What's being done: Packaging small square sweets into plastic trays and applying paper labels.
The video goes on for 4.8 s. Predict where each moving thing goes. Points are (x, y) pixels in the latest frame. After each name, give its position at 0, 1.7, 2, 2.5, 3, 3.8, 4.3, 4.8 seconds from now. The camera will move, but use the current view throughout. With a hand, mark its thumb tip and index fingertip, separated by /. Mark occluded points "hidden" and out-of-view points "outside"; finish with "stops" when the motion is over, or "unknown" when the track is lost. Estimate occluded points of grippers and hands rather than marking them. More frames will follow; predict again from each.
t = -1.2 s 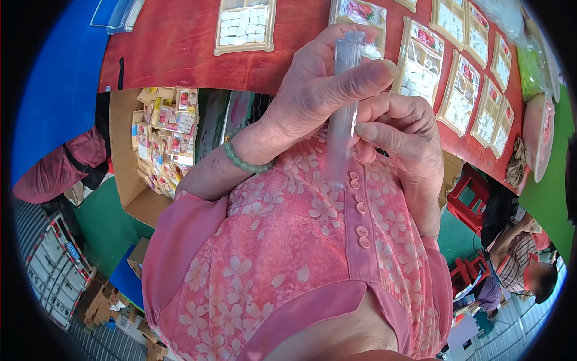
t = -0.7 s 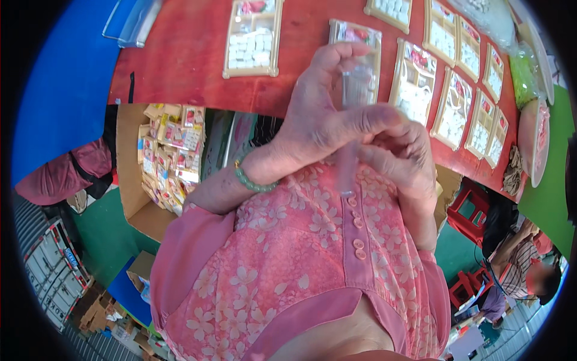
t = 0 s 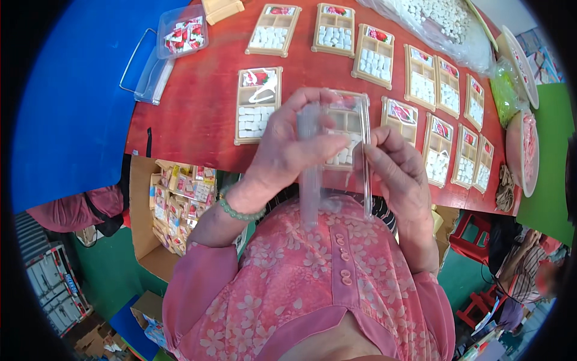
stack of clear plastic lids: (310, 164) (264, 93) (231, 56) (226, 63) (228, 64) (218, 56) (243, 75) (252, 78)
clear plastic lid: (347, 153) (362, 7) (338, 27) (338, 29) (344, 31) (305, 25) (315, 9) (315, 9)
left hand: (338, 141)/(334, 100) (279, 45)/(281, 30) (230, 14)/(249, 8) (221, 24)/(246, 17) (225, 21)/(251, 16) (191, 51)/(229, 2) (229, 31)/(250, 21) (250, 28)/(260, 29)
right hand: (372, 148)/(363, 146) (377, 22)/(374, 10) (365, 13)/(360, 12) (357, 15)/(361, 18) (362, 21)/(369, 20) (307, 18)/(321, 5) (237, 40)/(247, 30) (280, 38)/(295, 13)

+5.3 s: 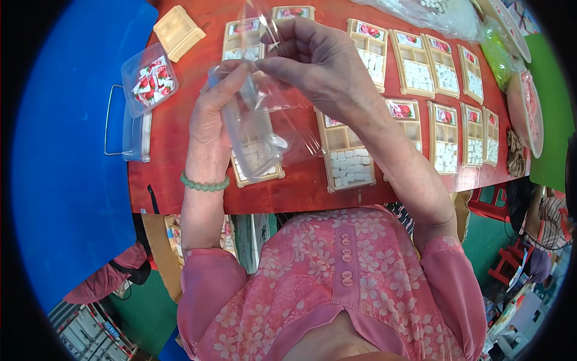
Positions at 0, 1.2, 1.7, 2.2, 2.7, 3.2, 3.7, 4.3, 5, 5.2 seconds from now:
stack of clear plastic lids: (245, 122) (233, 117) (231, 120) (230, 120) (231, 123) (246, 122) (277, 122) (287, 114) (290, 106) (291, 104)
clear plastic lid: (270, 59) (370, 52) (371, 53) (371, 50) (346, 39) (340, 42) stops
clear plastic lid: (284, 113) (271, 76) (269, 77) (266, 79) (261, 79) (277, 77) (316, 87) (415, 64) (413, 69) (411, 67)
left hand: (236, 70)/(242, 63) (203, 68)/(209, 64) (201, 71)/(206, 66) (195, 74)/(202, 69) (199, 70)/(207, 69) (219, 66)/(226, 60) (263, 58)/(270, 50) (277, 45)/(294, 33) unknown
right hand: (264, 63)/(265, 44) (379, 49)/(391, 39) (385, 51)/(400, 43) (386, 47)/(394, 41) (331, 43)/(337, 18) (327, 32)/(334, 11) (346, 82)/(333, 82) (443, 61)/(433, 59) (428, 60)/(427, 49) (427, 61)/(432, 47)

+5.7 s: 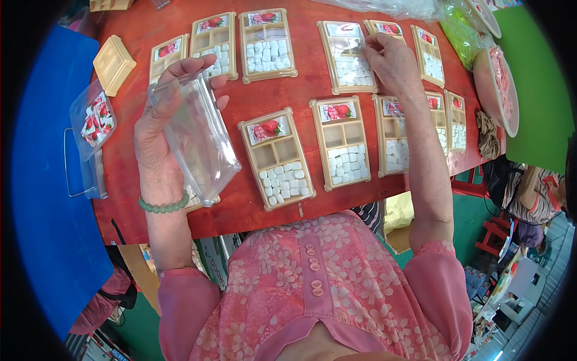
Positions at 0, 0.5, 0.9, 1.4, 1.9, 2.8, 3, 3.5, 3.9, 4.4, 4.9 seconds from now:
stack of clear plastic lids: (198, 138) (205, 142) (210, 145) (254, 156) (331, 172) (364, 168) (357, 179) (352, 163) (339, 143) (275, 137) (265, 129)
clear plastic lid: (350, 56) (345, 56) (317, 44) stops
clear plastic lid: hidden hidden hidden hidden hidden hidden (388, 157) (400, 157) (420, 99) (393, 52) (392, 51)
right hand: (366, 46)/(371, 41) (329, 58)/(334, 32) (303, 56)/(307, 7) (273, 161)/(263, 145) (346, 164)/(331, 159) (380, 160)/(363, 152) (403, 153)/(383, 140) (428, 141)/(410, 127) (428, 93)/(428, 70) (406, 33)/(402, 38) (406, 29)/(402, 35)

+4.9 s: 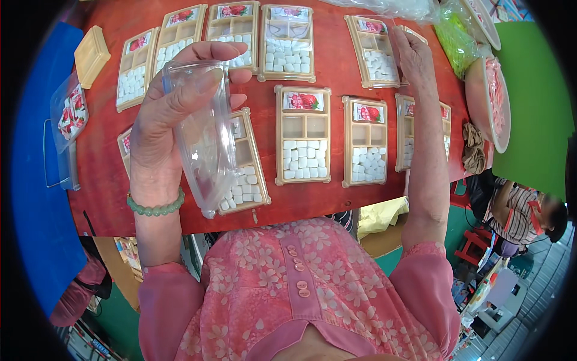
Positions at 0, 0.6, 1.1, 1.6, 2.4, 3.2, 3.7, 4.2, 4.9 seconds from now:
stack of clear plastic lids: (203, 137) (207, 141) (215, 144) (214, 159) (284, 174) (328, 175) (326, 172) (330, 163) (319, 180)
clear plastic lid: (376, 51) (376, 51) (366, 51) (349, 51) stops
left hand: (204, 79)/(231, 47) (216, 88)/(238, 58) (162, 49)/(231, 53) (135, 88)/(228, 48) (293, 68)/(313, 83) (385, 103)/(360, 106) (390, 99)/(360, 110) (386, 97)/(358, 99) (382, 145)/(371, 131)
right hand: (394, 28)/(389, 35) (389, 36)/(395, 33) (381, 38)/(387, 41) (306, 89)/(303, 84) (303, 174)/(291, 169) (342, 172)/(330, 169) (342, 166)/(330, 165) (340, 171)/(333, 166) (410, 137)/(396, 131)

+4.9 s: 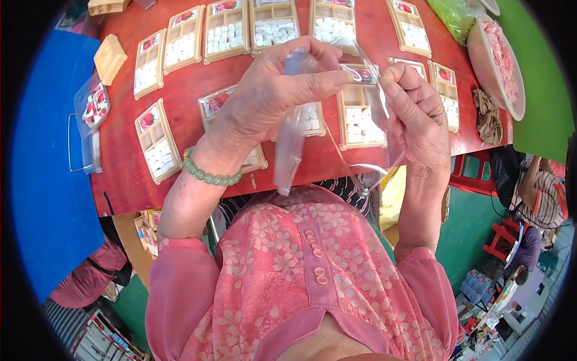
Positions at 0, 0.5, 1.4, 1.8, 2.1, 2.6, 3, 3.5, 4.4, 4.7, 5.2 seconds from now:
stack of clear plastic lids: (291, 124) (300, 115) (214, 101) (216, 97) (198, 93) (108, 142) (119, 136) (124, 142) (120, 134) stops
clear plastic lid: (359, 117) (388, 89) (411, 28) (414, 32) (412, 29) (411, 30) (405, 28) hidden hidden hidden hidden
sheet of colourful labels with yellow backing: hidden hidden hidden hidden hidden hidden hidden hidden hidden (368, 177) (351, 148)
left hand: (346, 80)/(340, 74) (348, 64)/(342, 63) (201, 58)/(225, 46) (204, 56)/(226, 44) (180, 58)/(204, 44) (95, 107)/(112, 81) (136, 99)/(117, 96) (126, 93)/(112, 87) (103, 118)/(95, 113) (108, 121)/(100, 116) (103, 136)/(96, 137)
right hand: (388, 80)/(373, 77) (410, 72)/(405, 50) (421, 18)/(420, 26) (424, 24)/(429, 25) (425, 23)/(432, 22) (411, 33)/(402, 16) (401, 31)/(395, 14) (437, 25)/(435, 21) (360, 179)/(369, 169) (325, 183)/(330, 167) (337, 147)/(338, 144)

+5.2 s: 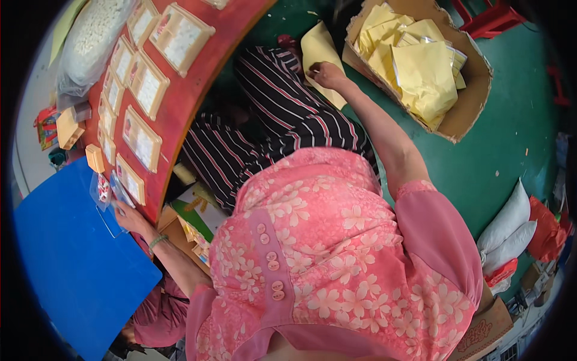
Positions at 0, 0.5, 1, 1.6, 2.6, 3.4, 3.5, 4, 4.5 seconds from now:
sheet of colourful labels with yellow backing: (324, 65) hidden hidden (395, 70) (437, 89) (433, 68) (445, 64) (424, 41) (388, 42)
left hand: (118, 199)/(119, 204) (121, 207)/(119, 211) (119, 231)/(115, 223) (221, 165)/(220, 159) (334, 55)/(336, 65) (311, 55)/(303, 17) (323, 50)/(304, 5) (337, 40)/(319, 3) (313, 41)/(309, 50)
right hand: (305, 74)/(309, 71) (354, 105)/(352, 93) (346, 63)/(351, 59) (449, 78)/(442, 69) (552, 135)/(544, 117) (520, 56)/(523, 66) (518, 53)/(522, 62) (488, 27)/(484, 20) unknown

